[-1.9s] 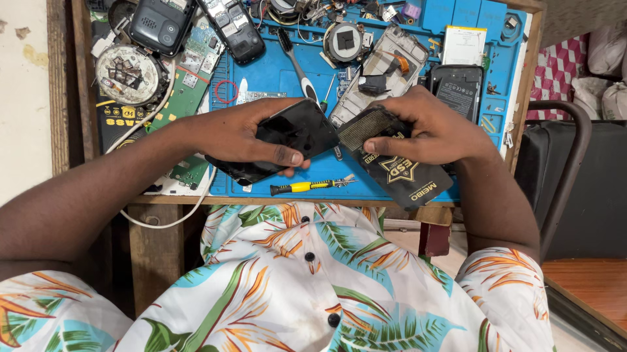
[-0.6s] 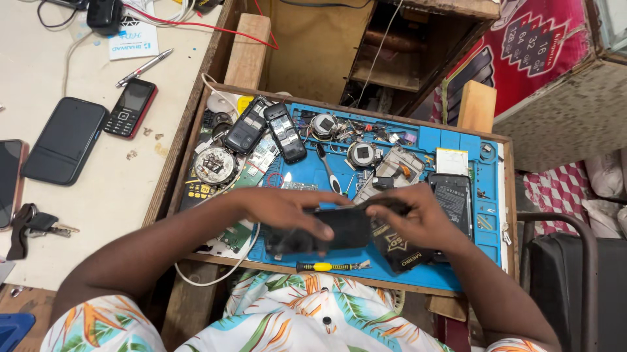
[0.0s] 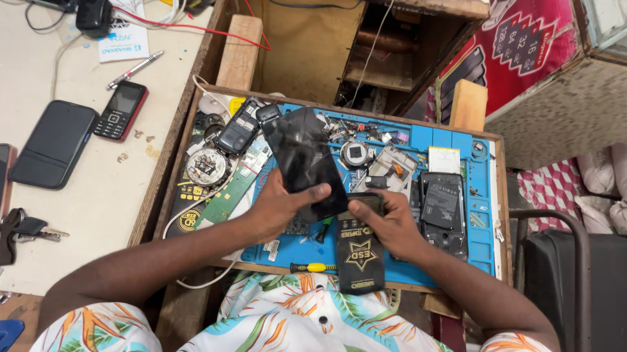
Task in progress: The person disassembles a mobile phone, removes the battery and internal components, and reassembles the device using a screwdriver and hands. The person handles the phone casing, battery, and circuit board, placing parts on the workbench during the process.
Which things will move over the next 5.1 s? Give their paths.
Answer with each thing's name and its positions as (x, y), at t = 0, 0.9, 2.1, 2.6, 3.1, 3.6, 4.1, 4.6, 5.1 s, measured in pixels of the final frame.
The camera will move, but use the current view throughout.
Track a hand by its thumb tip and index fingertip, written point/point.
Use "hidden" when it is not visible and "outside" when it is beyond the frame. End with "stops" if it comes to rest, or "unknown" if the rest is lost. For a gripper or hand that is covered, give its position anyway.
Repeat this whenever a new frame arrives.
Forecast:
phone screen assembly with metal back: (306, 164) (331, 203) (335, 226) (332, 232) (336, 237) (338, 238) (320, 239) (320, 236) (326, 230)
black card with gold ESD print: (360, 246) (384, 238) (398, 236) (395, 242) (383, 252) (392, 255) (388, 250) (375, 248) (367, 245)
left hand: (325, 193)/(325, 169) (342, 239)/(347, 221) (323, 254)/(322, 239) (323, 267)/(323, 250) (352, 250)/(360, 242) (354, 253)/(362, 243) (351, 241)/(351, 241) (346, 238)/(350, 231) (346, 229)/(349, 228)
right hand: (351, 206)/(351, 214) (367, 203)/(369, 210) (383, 213)/(388, 213) (377, 219)/(384, 220) (369, 231)/(381, 233) (369, 235)/(382, 234) (370, 222)/(376, 224) (367, 213)/(369, 219) (365, 206)/(365, 215)

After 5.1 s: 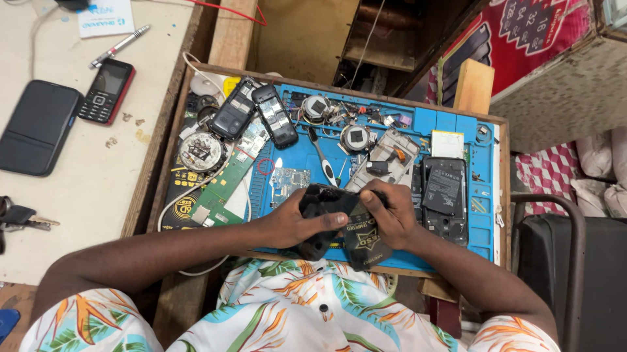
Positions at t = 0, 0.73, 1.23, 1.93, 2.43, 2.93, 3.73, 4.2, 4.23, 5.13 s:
phone screen assembly with metal back: (323, 219) (311, 216) (302, 222) (305, 229) (305, 233) (302, 244) (303, 243) (306, 231) (305, 231) (312, 237)
black card with gold ESD print: (364, 235) (371, 232) (390, 242) (390, 240) (390, 245) (392, 251) (389, 245) (373, 235) (373, 234) (367, 257)
left hand: (343, 218)/(346, 217) (340, 210)/(342, 210) (340, 227)/(329, 230) (320, 185)/(335, 225) (321, 191)/(329, 232) (331, 203)/(337, 238) (330, 199)/(341, 224) (317, 185)/(338, 222) (316, 185)/(337, 221) (295, 250)/(340, 232)
right hand: (364, 194)/(363, 203) (357, 202)/(358, 201) (362, 213)/(366, 214) (361, 216)/(373, 218) (357, 222)/(384, 223) (355, 228)/(377, 230) (360, 221)/(370, 224) (361, 218)/(360, 213) (361, 218)/(360, 212) (369, 253)/(360, 246)

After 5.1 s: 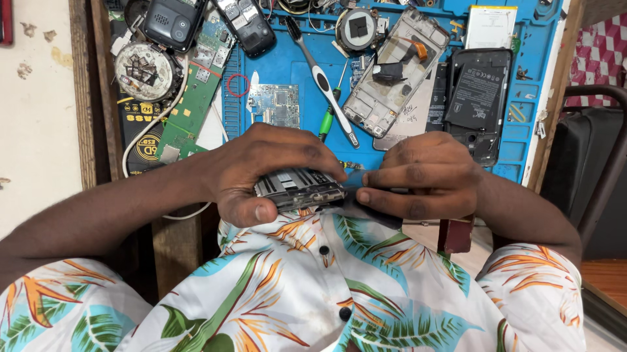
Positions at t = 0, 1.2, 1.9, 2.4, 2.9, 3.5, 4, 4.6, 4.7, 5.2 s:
phone screen assembly with metal back: (298, 188) (290, 180) (304, 187) (320, 176) (329, 174) (327, 174) (329, 170) (327, 162) (326, 160) (307, 174)
black card with gold ESD print: (372, 209) (371, 190) (374, 204) (374, 188) (375, 192) (362, 201) (364, 184) (335, 186) (329, 186) (322, 188)
left hand: (272, 214)/(337, 174) (249, 193)/(325, 163) (267, 210)/(334, 170) (300, 199)/(344, 160) (322, 199)/(352, 157) (317, 195)/(351, 151) (317, 156)/(348, 147) (311, 142)/(353, 140) (311, 140)/(354, 140) (300, 154)/(339, 137)
right hand: (375, 203)/(363, 196) (389, 203)/(381, 178) (380, 196)/(370, 183) (365, 184)/(371, 167) (380, 195)/(374, 171) (378, 208)/(360, 189) (354, 182)/(355, 162) (341, 175)/(327, 164) (338, 174)/(325, 163) (321, 190)/(308, 182)

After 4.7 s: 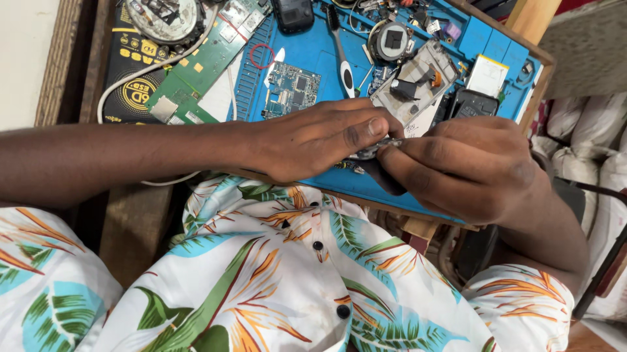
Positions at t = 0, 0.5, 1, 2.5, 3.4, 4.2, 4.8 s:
phone screen assembly with metal back: (372, 150) (354, 160) (363, 133) (351, 160) (342, 164) (341, 167) (348, 134)
black card with gold ESD print: (386, 177) (384, 178) (394, 143) (400, 185) (392, 188) (393, 195) (407, 132)
left hand: (379, 126)/(394, 136) (372, 137)/(386, 129) (355, 146)/(380, 115) (353, 183)/(376, 141) (334, 194)/(366, 153) (339, 229)/(399, 141) (311, 154)/(386, 61)
right hand: (395, 167)/(391, 153) (378, 179)/(375, 169) (413, 149)/(393, 127) (425, 196)/(399, 168) (421, 200)/(396, 175) (393, 169)/(395, 170) (410, 147)/(409, 158)

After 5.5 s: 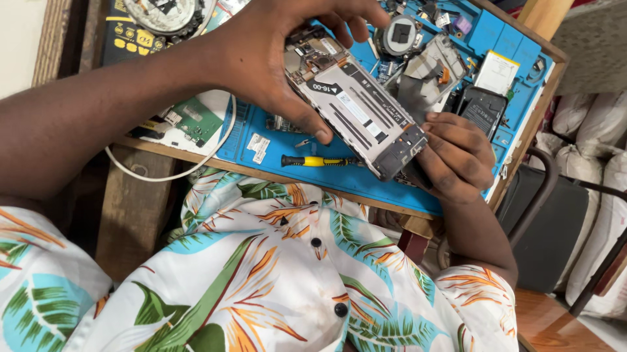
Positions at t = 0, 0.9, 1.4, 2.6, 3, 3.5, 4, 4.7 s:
phone screen assembly with metal back: (355, 103) (359, 96) (351, 114) (329, 71) (324, 108) (317, 119) (316, 125) (296, 144)
black card with gold ESD print: (413, 122) (466, 98) (432, 106) (390, 167) (388, 131) (372, 124) (377, 129) (384, 130)
left hand: (320, 140)/(370, 31) (354, 67)/(337, 113) (346, 80)/(341, 108) outside (328, 13)/(384, 46) (339, 25)/(376, 64) (346, 31)/(370, 76) (349, 42)/(342, 105)
right hand: (408, 142)/(419, 144) (457, 107)/(466, 91) (425, 112)/(439, 98) (382, 195)/(386, 189) (385, 111)/(389, 91) (365, 101)/(366, 85) (373, 102)/(366, 87) (358, 96)/(353, 80)

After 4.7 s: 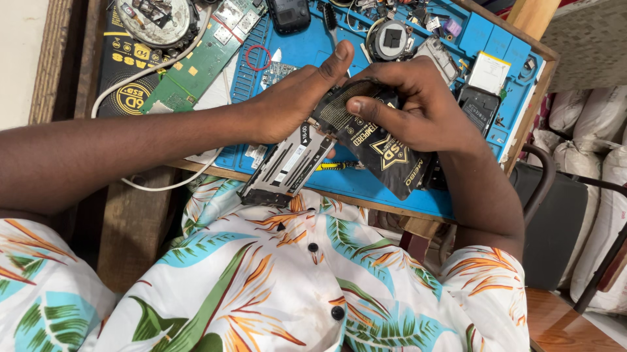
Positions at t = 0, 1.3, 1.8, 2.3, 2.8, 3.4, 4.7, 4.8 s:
phone screen assembly with metal back: (294, 154) (292, 158) (304, 127) (307, 117) (307, 95) (293, 62) (335, 45) (347, 44)
black card with gold ESD print: (377, 140) (378, 151) (360, 150) (334, 132) (339, 144) (331, 197) (398, 100) (404, 98)
left hand: (341, 58)/(338, 116) (349, 66)/(348, 78) (331, 33)/(355, 85) (327, 22)/(352, 69) outside/(355, 24) outside/(308, 10) outside (321, 62)/outside
right hand: (351, 107)/(347, 93) (352, 113)/(342, 109) (353, 140)/(345, 130) (332, 131)/(317, 116) (362, 142)/(326, 128) (356, 192)/(325, 190) (368, 122)/(378, 92) (373, 113)/(388, 81)

